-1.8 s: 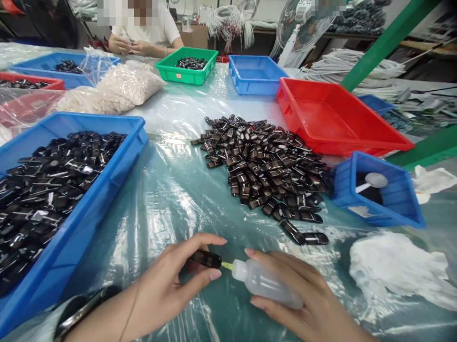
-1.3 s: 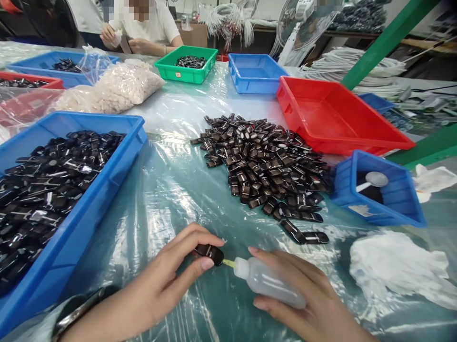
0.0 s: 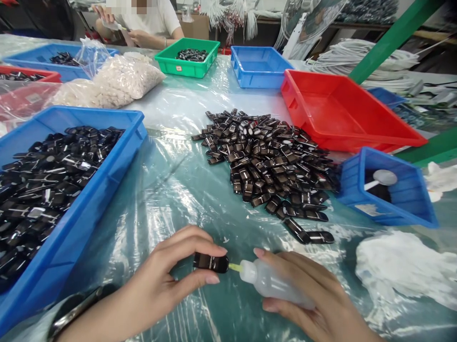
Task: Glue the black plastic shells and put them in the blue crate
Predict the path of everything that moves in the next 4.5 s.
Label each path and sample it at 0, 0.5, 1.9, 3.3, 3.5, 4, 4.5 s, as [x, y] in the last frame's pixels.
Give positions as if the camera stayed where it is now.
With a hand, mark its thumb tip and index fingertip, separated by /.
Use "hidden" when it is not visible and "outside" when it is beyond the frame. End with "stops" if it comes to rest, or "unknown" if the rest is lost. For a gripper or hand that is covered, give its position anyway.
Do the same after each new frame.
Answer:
translucent glue bottle with yellow nozzle: [274, 283] [274, 284] [264, 225] [264, 225] [261, 232] [264, 239] [274, 260]
left hand: [217, 270]/[229, 256] [216, 269]/[231, 258] [208, 267]/[220, 261] [142, 209]/[146, 178] [233, 206]/[241, 184] [237, 185]/[243, 171] [201, 237]/[214, 229]
right hand: [270, 293]/[255, 252] [267, 296]/[252, 253] [239, 269]/[232, 281] [258, 248]/[286, 201] [256, 241]/[253, 218] [258, 248]/[253, 226] [267, 270]/[258, 248]

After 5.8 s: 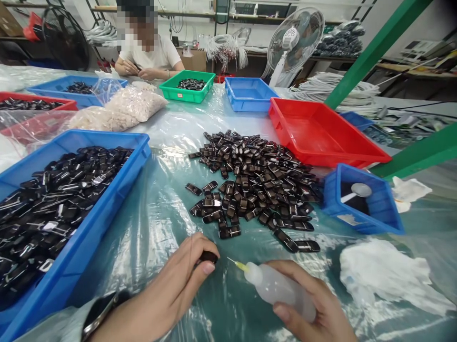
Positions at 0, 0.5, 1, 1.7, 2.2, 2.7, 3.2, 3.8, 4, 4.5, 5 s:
translucent glue bottle with yellow nozzle: [279, 289] [275, 296] [272, 294] [272, 295] [271, 294] [275, 288] [275, 288] [286, 251] [264, 238] stops
black plastic shell: [208, 257] [211, 267] [213, 276] [213, 276] [214, 273] [218, 266] [217, 267] [195, 233] [193, 229] [193, 235] [213, 261]
left hand: [209, 259]/[220, 264] [219, 274]/[225, 268] [224, 284]/[224, 279] [225, 288]/[223, 278] [224, 283]/[229, 272] [215, 271]/[234, 247] [216, 274]/[235, 252] [197, 232]/[206, 226] [193, 228]/[204, 228] [196, 237]/[205, 229] [210, 263]/[226, 254]
right hand: [267, 298]/[261, 275] [262, 302]/[260, 279] [263, 308]/[258, 271] [264, 312]/[258, 273] [262, 307]/[258, 272] [264, 300]/[259, 266] [263, 296]/[259, 265] [281, 258]/[276, 244] [262, 245]/[266, 227] [214, 257]/[206, 242] [222, 269]/[227, 273]

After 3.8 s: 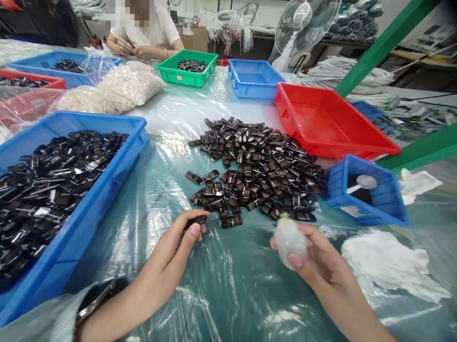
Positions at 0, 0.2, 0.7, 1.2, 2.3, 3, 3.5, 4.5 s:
translucent glue bottle with yellow nozzle: [290, 241] [267, 228] [266, 226] [266, 226] [266, 226] [267, 236] [266, 237] [275, 258]
black plastic shell: [196, 221] [193, 218] [194, 224] [215, 250] hidden hidden hidden hidden
black plastic shell: hidden hidden hidden hidden hidden [204, 239] [211, 257] [206, 256]
left hand: [198, 220]/[207, 215] [194, 217]/[205, 217] [196, 226]/[206, 218] [211, 252]/[229, 244] unknown
right hand: [284, 248]/[279, 234] [265, 234]/[269, 217] [215, 245]/[206, 230] [225, 259]/[229, 262] [268, 237]/[291, 205] [256, 242]/[255, 225] [255, 243]/[254, 225] [263, 257]/[254, 236]

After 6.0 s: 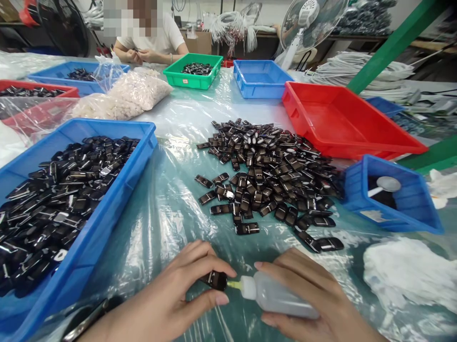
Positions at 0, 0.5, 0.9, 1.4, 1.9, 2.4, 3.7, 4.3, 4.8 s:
translucent glue bottle with yellow nozzle: [278, 294] [276, 297] [276, 297] [276, 294] [278, 294] [278, 294] [286, 241] stops
black plastic shell: [215, 279] [214, 279] [214, 279] [216, 276] [216, 276] [216, 276] [217, 273] [227, 291] [243, 330]
left hand: [229, 291]/[238, 281] [228, 290]/[236, 280] [227, 288]/[236, 281] [222, 289]/[237, 272] [219, 283]/[234, 269] [220, 284]/[239, 264] [221, 276]/[235, 265] [229, 299]/[251, 282] outside/[267, 309]
right hand: [267, 309]/[257, 267] [262, 313]/[254, 270] [263, 314]/[253, 272] [264, 312]/[256, 267] [267, 313]/[257, 267] [269, 309]/[258, 268] [259, 275]/[245, 275] [245, 300]/[249, 304] [250, 337]/[254, 311]

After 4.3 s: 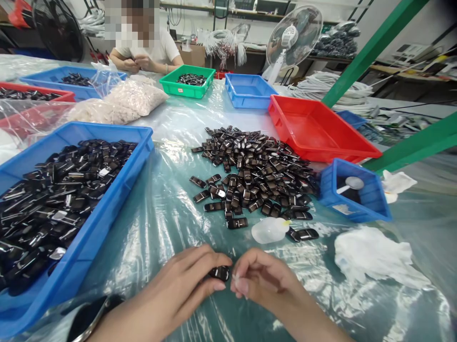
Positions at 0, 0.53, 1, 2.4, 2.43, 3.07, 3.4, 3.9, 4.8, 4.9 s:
translucent glue bottle with yellow nozzle: [270, 230] [270, 230] [270, 230] [267, 240] [267, 240] [277, 248] [281, 266] [279, 267] [277, 273] [278, 273]
black plastic shell: [219, 274] [233, 302] hidden hidden hidden hidden hidden hidden hidden hidden
black plastic shell: [214, 206] [214, 206] [214, 206] [205, 224] [204, 224] [214, 241] [208, 240] [213, 246] [220, 264] [219, 264]
left hand: [221, 280]/[240, 265] [234, 313]/[253, 285] [128, 207]/[120, 163] [217, 221]/[219, 214] [217, 221]/[220, 217] [226, 246]/[228, 246] [221, 241]/[221, 233] [225, 248]/[226, 242] [232, 272]/[234, 260] [230, 273]/[234, 261]
right hand: [234, 277]/[238, 283] [238, 302]/[242, 287] [298, 257]/[315, 239] [265, 249]/[259, 230] [265, 249]/[260, 230] [276, 249]/[267, 229] [268, 271]/[260, 243] [268, 271]/[259, 245] [264, 294]/[256, 252] [264, 296]/[256, 253]

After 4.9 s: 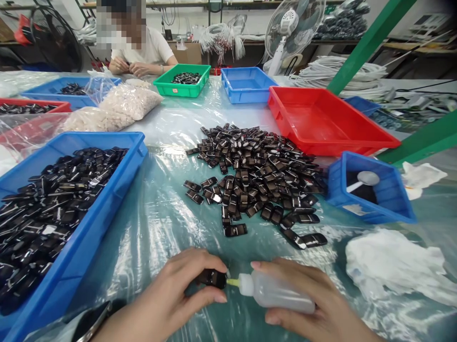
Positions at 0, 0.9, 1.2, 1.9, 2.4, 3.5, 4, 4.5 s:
translucent glue bottle with yellow nozzle: [276, 291] [275, 291] [275, 290] [277, 289] [278, 288] [278, 287] [286, 269] [273, 246]
black plastic shell: [213, 278] [212, 277] [213, 276] [217, 269] [216, 267] [214, 270] [202, 244] [201, 248]
left hand: [223, 289]/[228, 276] [224, 290]/[227, 275] [226, 288]/[226, 273] [215, 275]/[230, 265] [211, 273]/[227, 258] [213, 275]/[226, 261] [204, 250]/[213, 239] [205, 251]/[213, 243]
right hand: [262, 316]/[252, 267] [262, 308]/[251, 270] [263, 308]/[253, 268] [269, 307]/[257, 267] [270, 303]/[256, 261] [269, 299]/[256, 264] [275, 273]/[269, 240] [292, 270]/[308, 262]

